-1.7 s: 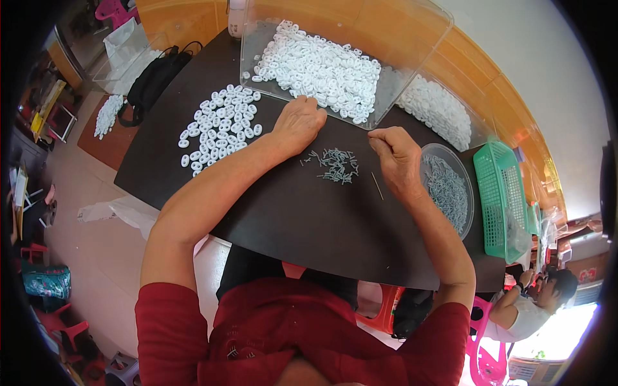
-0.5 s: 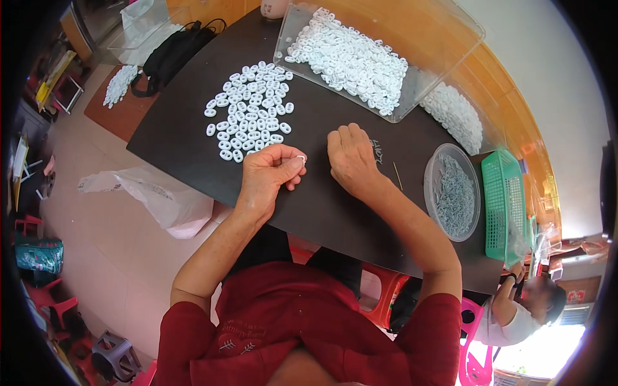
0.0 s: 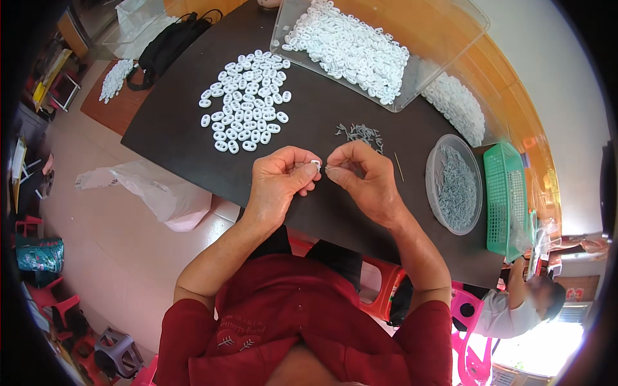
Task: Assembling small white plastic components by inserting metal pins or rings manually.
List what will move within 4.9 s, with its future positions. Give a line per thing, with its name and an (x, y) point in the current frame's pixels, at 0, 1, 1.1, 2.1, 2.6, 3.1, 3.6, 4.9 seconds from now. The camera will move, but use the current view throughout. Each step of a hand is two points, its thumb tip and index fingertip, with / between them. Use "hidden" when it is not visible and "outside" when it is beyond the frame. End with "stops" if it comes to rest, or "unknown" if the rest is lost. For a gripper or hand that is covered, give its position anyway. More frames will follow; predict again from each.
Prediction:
small white plastic insert: (317, 164) (315, 171) (315, 171) (314, 170) (311, 166) (310, 166) (308, 154) (311, 160)
gray pin: (324, 168) hidden hidden hidden (316, 168) (315, 162) (314, 156) (318, 163)
left hand: (315, 163)/(318, 163) (316, 174)/(317, 172) (316, 174)/(317, 172) (313, 172)/(313, 169) (310, 167)/(314, 163) (311, 168)/(315, 164) (305, 155)/(309, 153) (309, 162)/(313, 157)
right hand: (332, 173)/(334, 163) (325, 175)/(328, 166) (325, 174)/(329, 165) (323, 171)/(326, 161) (325, 168)/(323, 160) (321, 166)/(319, 166) (341, 109)/(340, 106) (320, 101)/(320, 94)

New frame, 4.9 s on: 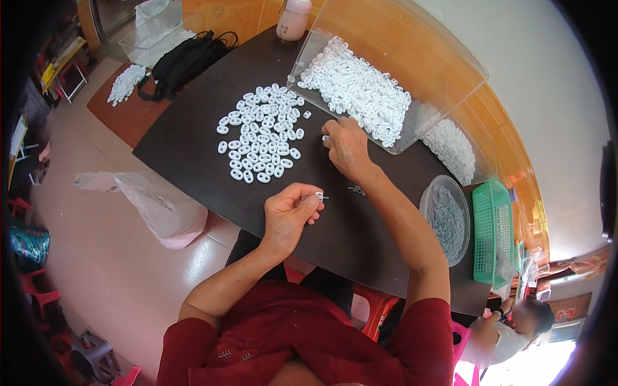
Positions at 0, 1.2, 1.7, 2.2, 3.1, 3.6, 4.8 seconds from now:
small white plastic insert: (319, 195) (313, 193) (315, 201) (313, 202) (316, 206) (316, 203) (323, 209)
right hand: (328, 139)/(328, 133) (330, 197)/(329, 190) (337, 193)/(331, 188) (331, 195)/(328, 189) (329, 202)/(325, 194) (323, 212)/(322, 194) (322, 216)/(326, 200)

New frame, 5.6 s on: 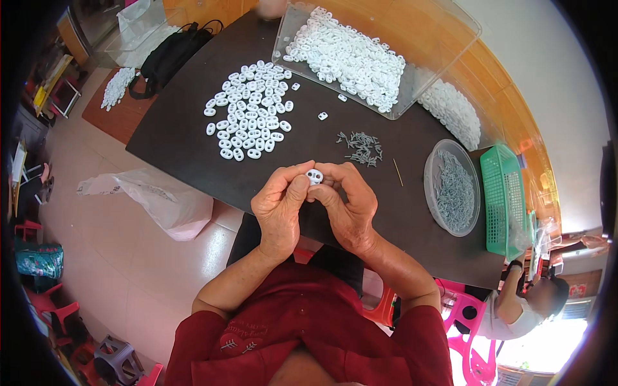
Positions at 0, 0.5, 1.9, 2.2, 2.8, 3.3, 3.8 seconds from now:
white oval two-hole shell: (315, 176) (318, 187) (320, 194) (316, 187) (332, 182) (478, 84) hidden
left hand: (304, 178)/(312, 165) (307, 189)/(315, 179) (310, 194)/(317, 184) (308, 184)/(316, 180) (319, 186)/(321, 167) (313, 164)/(315, 157) (315, 123)/(320, 117)
right hand: (317, 186)/(317, 169) (317, 189)/(322, 180) (315, 196)/(327, 184) (320, 186)/(323, 183) (340, 186)/(342, 176) (480, 86)/(484, 84) (406, 120)/(406, 114)

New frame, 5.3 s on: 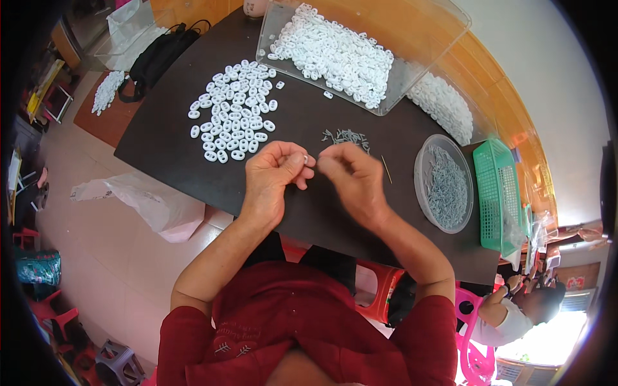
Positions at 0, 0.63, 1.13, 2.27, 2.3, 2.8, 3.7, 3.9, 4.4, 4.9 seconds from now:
small white plastic insert: (306, 158) (298, 164) (298, 165) (305, 176) (304, 175) (300, 171) (286, 168) (248, 177) (225, 179) (262, 178)
gray pin: hidden hidden (320, 160) hidden hidden (306, 174) (291, 168) (254, 176) (230, 177) (267, 176)
white oval two-hole shell: (238, 154) (238, 154) (238, 154) (238, 154) (238, 154) (238, 154) (238, 154) (238, 154) (241, 165) (278, 169)
left hand: (302, 154)/(304, 153) (298, 164)/(302, 155) (299, 166)/(302, 164) (303, 180)/(304, 176) (303, 180)/(304, 176) (299, 172)/(304, 169) (283, 169)/(288, 165) (244, 182)/(248, 172) (219, 182)/(225, 173) (259, 180)/(263, 169)
right hand: (328, 159)/(326, 157) (335, 153)/(337, 153) (328, 162)/(328, 158) (311, 177)/(312, 169) (311, 176)/(313, 168) (313, 170)/(310, 164) (302, 163)/(301, 162) (279, 158)/(277, 151) (253, 167)/(252, 164) (288, 165)/(282, 163)

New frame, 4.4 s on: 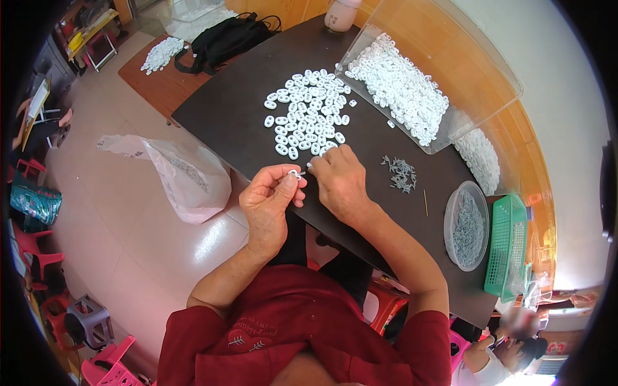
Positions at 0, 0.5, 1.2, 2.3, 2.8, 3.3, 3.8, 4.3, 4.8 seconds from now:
small white plastic insert: (294, 174) (330, 182) (332, 184) (339, 186) (346, 190) (344, 196) (346, 197) (343, 198) (346, 204)
gray pin: (302, 174) (337, 182) (340, 184) hidden hidden hidden hidden hidden hidden
white oval two-hole shell: (310, 165) (349, 178) (347, 179) (343, 180) (349, 184) (348, 189) (347, 191) (345, 191) (349, 198)
left hand: (292, 175)/(297, 169) (330, 183)/(333, 175) (335, 186)/(337, 178) (338, 183)/(341, 167) (339, 187)/(343, 175) (340, 191)/(346, 176) (339, 192)/(344, 182) (335, 190)/(341, 181) (340, 197)/(347, 190)
right hand: (316, 170)/(318, 167) (355, 177)/(349, 173) (352, 178)/(347, 174) (345, 195)/(345, 173) (348, 195)/(352, 176) (346, 199)/(349, 181) (348, 200)/(351, 181) (345, 202)/(349, 183) (346, 204)/(353, 190)

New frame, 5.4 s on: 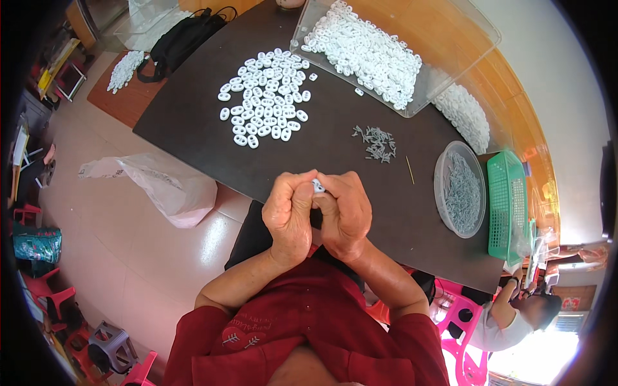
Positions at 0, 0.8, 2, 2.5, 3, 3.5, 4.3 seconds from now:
white oval two-hole shell: (318, 185) (506, 107) hidden hidden hidden hidden hidden
small white plastic insert: (313, 76) (313, 76) hidden hidden (316, 141) (334, 167) (313, 174)
left hand: (310, 185)/(316, 176) (292, 167)/(295, 155) (314, 84)/(313, 81) (335, 91)/(331, 89) (315, 144)/(316, 145) (330, 172)/(330, 158) (315, 177)/(316, 170)
right hand: (323, 190)/(324, 178) (506, 108)/(508, 106) (443, 129)/(443, 125) (450, 125)/(451, 124) (490, 109)/(491, 110) (441, 127)/(441, 118) (322, 180)/(318, 179)

